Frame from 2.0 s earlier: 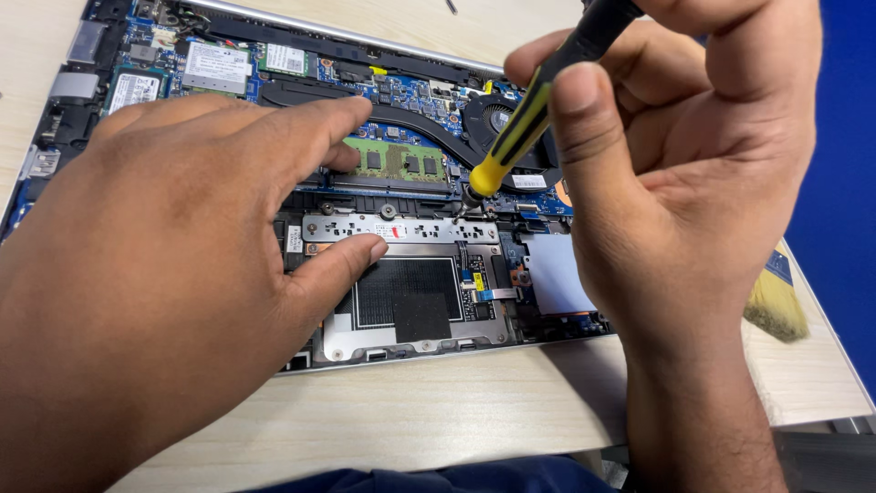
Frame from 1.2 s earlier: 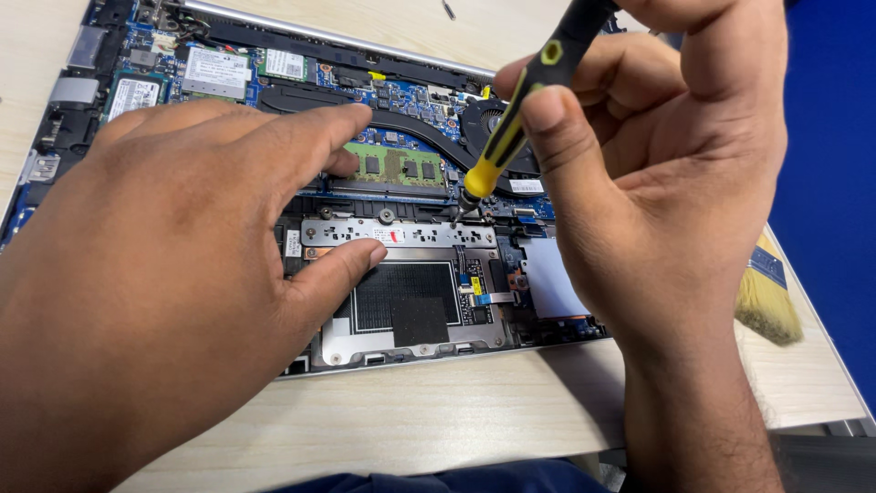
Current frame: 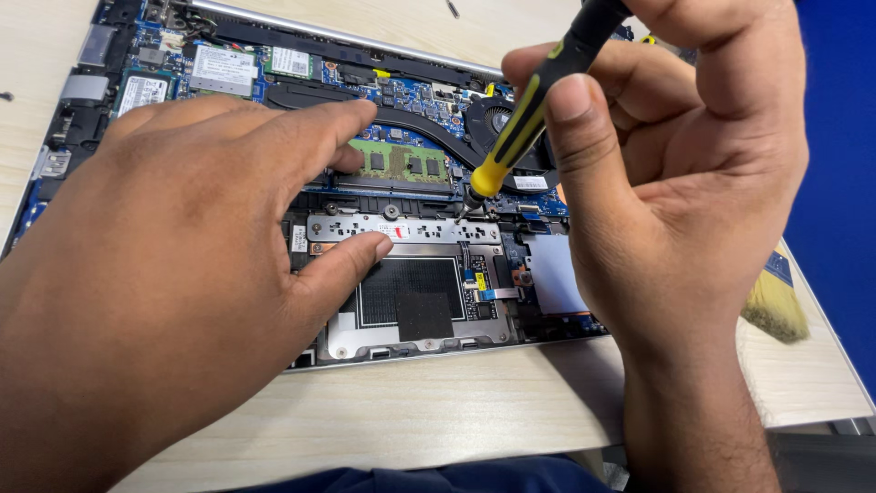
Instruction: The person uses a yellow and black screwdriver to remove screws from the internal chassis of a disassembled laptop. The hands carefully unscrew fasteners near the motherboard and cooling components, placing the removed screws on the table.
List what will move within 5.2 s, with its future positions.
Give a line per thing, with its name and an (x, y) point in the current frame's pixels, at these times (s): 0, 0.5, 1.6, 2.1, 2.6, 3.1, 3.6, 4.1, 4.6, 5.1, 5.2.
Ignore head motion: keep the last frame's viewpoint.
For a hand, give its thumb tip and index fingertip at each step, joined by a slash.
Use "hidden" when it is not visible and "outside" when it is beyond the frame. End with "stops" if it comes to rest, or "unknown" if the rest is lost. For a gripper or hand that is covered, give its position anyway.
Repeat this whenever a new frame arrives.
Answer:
yellow and black screwdriver: (537, 99) (549, 114) (551, 96) (554, 93) (563, 92) (582, 79) (402, 75) (398, 86) (494, 53) stops
tiny dark screw: (458, 222) (459, 223) (421, 156) (425, 152) (427, 157) (435, 154) (357, 149) (245, 141) (281, 91) (267, 95) (270, 94)
left hand: (373, 243)/(349, 111) (363, 231)/(323, 52) (127, 32)/(185, 67) (109, 42)/(173, 68) (92, 52)/(163, 73) outside/(73, 61) (7, 59)/(74, 47) outside (219, 101)/(223, 62) (245, 106)/(255, 115) (253, 109)/(260, 121)
right hand: (562, 84)/(640, 8) (545, 79)/(637, 18) (590, 75)/(669, 71) (593, 74)/(672, 66) (614, 77)/(686, 45) (636, 80)/(698, 7) (500, 57)/(558, 37) (477, 55)/(542, 36) (630, 53)/(639, 24) (635, 64)/(634, 17) (634, 63)/(630, 21)

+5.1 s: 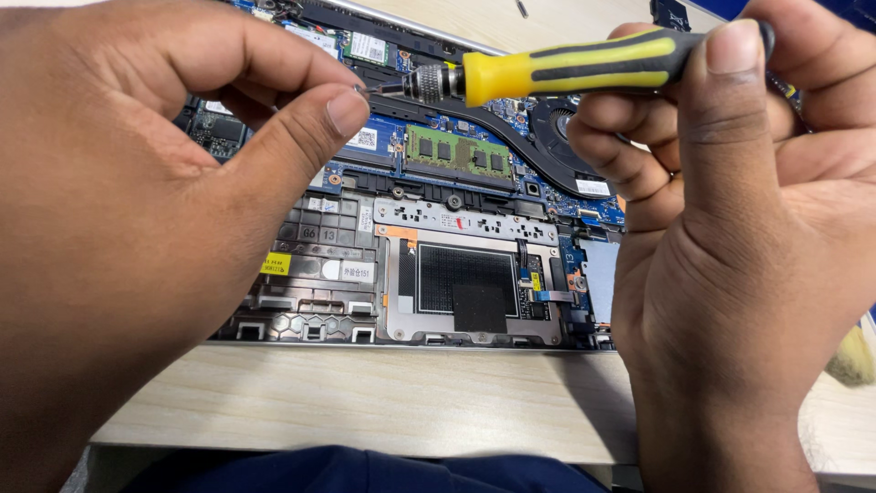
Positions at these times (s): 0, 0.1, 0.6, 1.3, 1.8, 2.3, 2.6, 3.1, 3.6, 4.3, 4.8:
yellow and black screwdriver: (582, 68) (582, 69) (584, 77) (591, 80) (577, 87) (576, 72) (574, 71) (576, 62) (589, 60) (642, 58) (554, 82)
tiny dark screw: (363, 90) (366, 91) (375, 103) (376, 121) (381, 131) (419, 182) (425, 195) (421, 185) (422, 176) (448, 171) (445, 203)
left hand: (343, 100)/(346, 109) (350, 103)/(351, 115) (355, 118)/(355, 124) (350, 134)/(355, 129) (364, 142)/(354, 134) (401, 191)/(381, 185) (409, 204)/(389, 203) (410, 196)/(383, 194) (405, 181)/(377, 187) (392, 170)/(374, 155) (414, 234)/(382, 235)
right hand: (739, 87)/(737, 39) (737, 85)/(733, 43) (735, 80)/(741, 44) (750, 100)/(739, 54) (728, 101)/(718, 67) (614, 77)/outside (603, 84)/outside (591, 79)/outside (611, 77)/outside (654, 72)/outside (546, 109)/outside

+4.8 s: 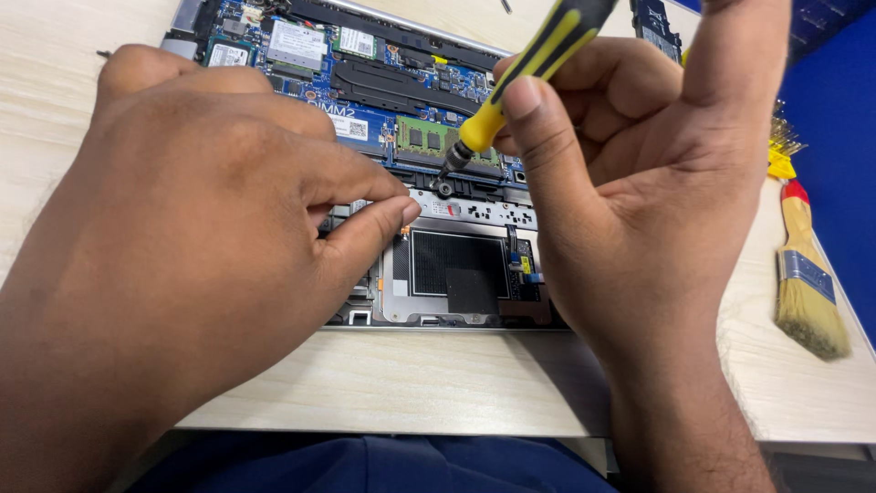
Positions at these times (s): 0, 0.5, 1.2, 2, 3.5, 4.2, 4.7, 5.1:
yellow and black screwdriver: (538, 58) (518, 60) (507, 56) (497, 63) (493, 67) (480, 72) (500, 78) (485, 72)
left hand: (403, 214)/(372, 217) (397, 216)/(378, 224) (400, 217)/(382, 224) (398, 218)/(380, 223) (403, 224)/(377, 225) (414, 227)/(384, 231) (413, 226)/(378, 232) (407, 229)/(372, 232)
right hand: (530, 85)/outside (501, 96)/outside (511, 65)/outside (528, 57)/outside (528, 68)/outside (485, 54)/outside (493, 69)/outside (479, 77)/outside

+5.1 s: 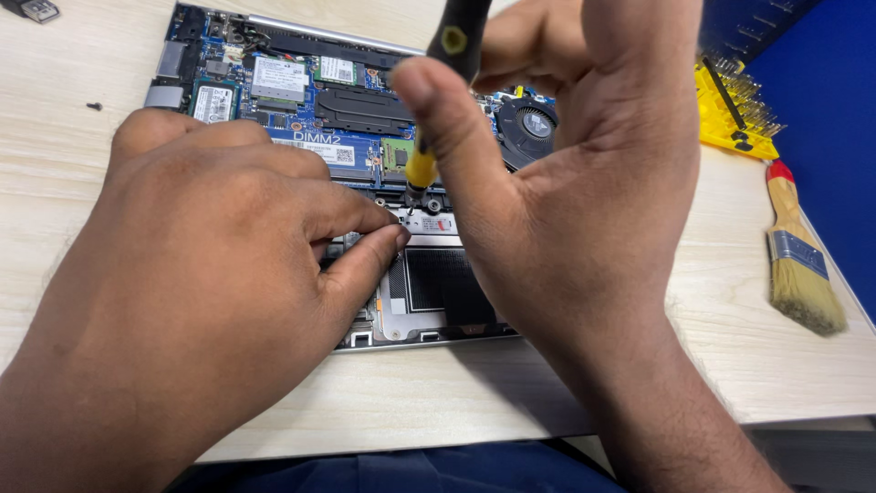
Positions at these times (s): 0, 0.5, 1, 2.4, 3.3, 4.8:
yellow and black screwdriver: (442, 93) (424, 84) (433, 82) (447, 75) (511, 101) (450, 107)
left hand: (390, 244)/(359, 249) (396, 244)/(361, 245) (398, 243)/(363, 244) (393, 228)/(367, 217) (167, 78)/(226, 88) outside/(65, 56)
right hand: (438, 98)/outside (441, 71)/(489, 44) (461, 87)/(495, 34) (468, 104)/(549, 11) (553, 87)/outside (461, 112)/(480, 89)

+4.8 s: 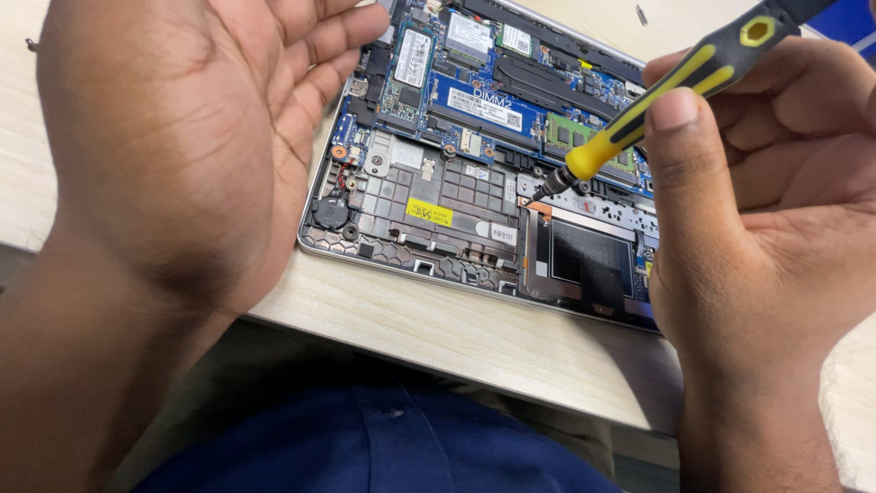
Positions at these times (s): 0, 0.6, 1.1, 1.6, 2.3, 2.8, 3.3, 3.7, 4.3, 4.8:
yellow and black screwdriver: (664, 99) (649, 96) (641, 99) (635, 102) (637, 105) (641, 102) (673, 100) (657, 81) (624, 62) (772, 57)
left hand: outside outside outside outside outside outside/(417, 22) (505, 141)/(510, 100) (480, 106)/(476, 90) (460, 24)/(466, 81) outside
right hand: (677, 105)/(702, 89) (652, 111)/outside (640, 108)/outside (627, 112)/outside (652, 143)/outside (625, 103)/outside (678, 123)/(836, 30) (719, 123)/(826, 48) (767, 127)/(801, 65) (837, 111)/(794, 67)

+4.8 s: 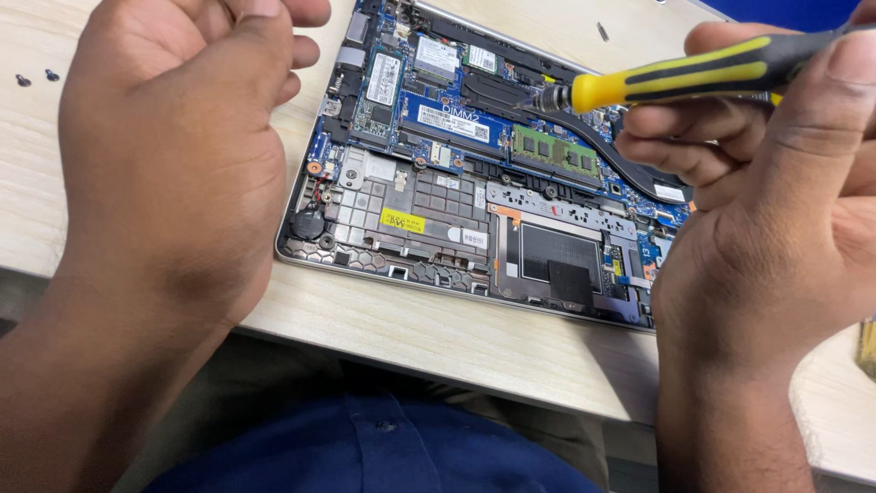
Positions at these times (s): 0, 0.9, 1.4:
yellow and black screwdriver: (698, 74) (781, 114) (736, 118)
left hand: (324, 37)/(348, 31) (467, 181)/(442, 186) (461, 176)/(445, 182)
right hand: (755, 121)/(720, 82) (820, 143)/(760, 151) (767, 107)/(745, 135)

